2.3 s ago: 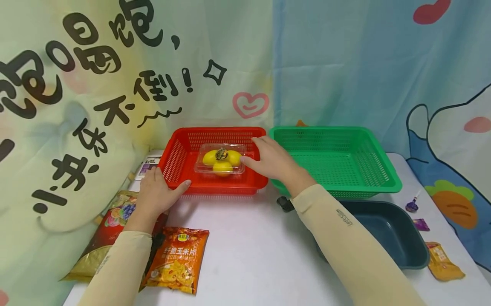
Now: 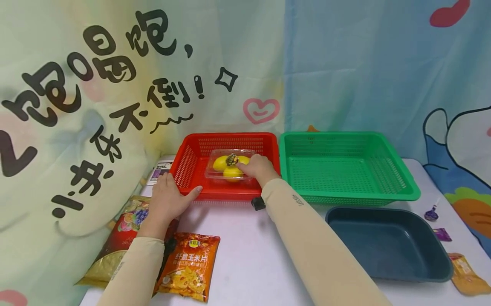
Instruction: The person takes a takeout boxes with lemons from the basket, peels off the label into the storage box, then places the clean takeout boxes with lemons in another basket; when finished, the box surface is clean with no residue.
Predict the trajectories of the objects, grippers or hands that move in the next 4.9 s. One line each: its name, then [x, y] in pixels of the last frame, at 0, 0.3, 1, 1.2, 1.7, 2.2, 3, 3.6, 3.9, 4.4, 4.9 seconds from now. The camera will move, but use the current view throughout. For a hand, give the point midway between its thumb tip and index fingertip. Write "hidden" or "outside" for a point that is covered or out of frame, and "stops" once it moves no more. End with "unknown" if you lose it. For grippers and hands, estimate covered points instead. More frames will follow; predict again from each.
clear plastic takeout box with lemons: [231, 165] [231, 165] [231, 165] [230, 165] [229, 165] [228, 164] [224, 162] [224, 158] [227, 154] [236, 152] [245, 158]
round black and gold label sticker: [232, 160] [232, 159] [232, 160] [231, 160] [229, 160] [228, 159] [223, 158] [223, 152] [227, 149] [236, 147] [246, 152]
right hand: [250, 164] [250, 166] [250, 169] [250, 169] [250, 168] [250, 167] [246, 165] [249, 158] [255, 154] [266, 150] [277, 154]

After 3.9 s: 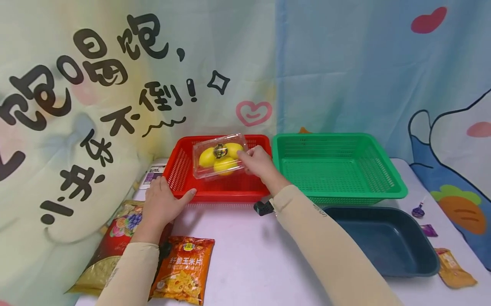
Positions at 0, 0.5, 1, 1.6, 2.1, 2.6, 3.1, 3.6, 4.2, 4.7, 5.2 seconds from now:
clear plastic takeout box with lemons: [220, 156] [230, 154] [238, 159] [251, 171] [260, 185] [265, 204] [269, 222] [267, 231] [266, 239] [268, 241] [268, 243]
round black and gold label sticker: [220, 151] [229, 149] [239, 154] [253, 166] [263, 180] [269, 198] [273, 218] [270, 226] [268, 235] stops
right hand: [248, 156] [259, 152] [270, 156] [286, 167] [297, 181] [303, 199] [306, 218] [304, 229] [302, 240] stops

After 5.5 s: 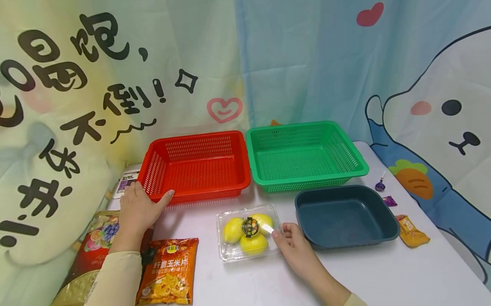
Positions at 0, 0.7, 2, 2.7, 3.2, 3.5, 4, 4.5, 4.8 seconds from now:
left hand: [164, 186] [164, 185] [226, 219] [235, 231] [235, 231] unknown
right hand: [282, 225] [274, 218] [265, 207] [258, 207] [256, 209] [255, 213] [255, 217] stops

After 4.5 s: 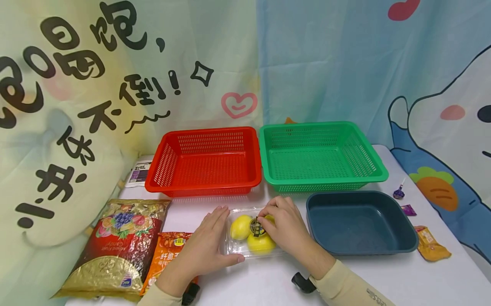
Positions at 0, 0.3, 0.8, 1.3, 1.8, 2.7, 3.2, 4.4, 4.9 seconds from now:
round black and gold label sticker: [258, 227] [258, 227] [257, 227] [257, 228] [257, 228] [257, 229] [258, 229] [282, 215] [307, 205]
right hand: [265, 218] [265, 218] [265, 219] [265, 221] [266, 221] [266, 223] [267, 224] [290, 207] [315, 199]

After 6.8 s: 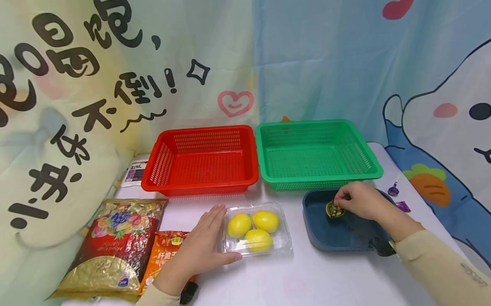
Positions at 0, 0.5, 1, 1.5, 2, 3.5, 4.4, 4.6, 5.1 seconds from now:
right hand: [337, 203] [332, 204] [331, 208] [332, 210] [334, 212] [337, 217] [325, 206] [324, 200] [340, 175]

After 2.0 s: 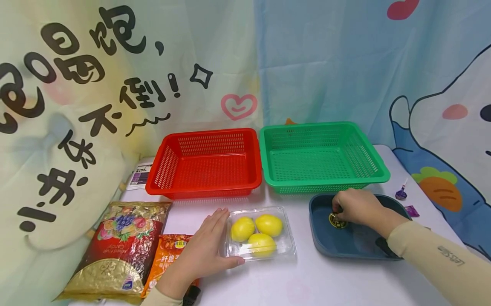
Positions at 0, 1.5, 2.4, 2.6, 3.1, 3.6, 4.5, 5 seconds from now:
left hand: [243, 232] [243, 232] [243, 232] [243, 232] [243, 232] [243, 232] [240, 227] [236, 224]
right hand: [339, 216] [341, 221] [329, 210] [328, 204] [344, 179] [369, 171] [375, 171] unknown

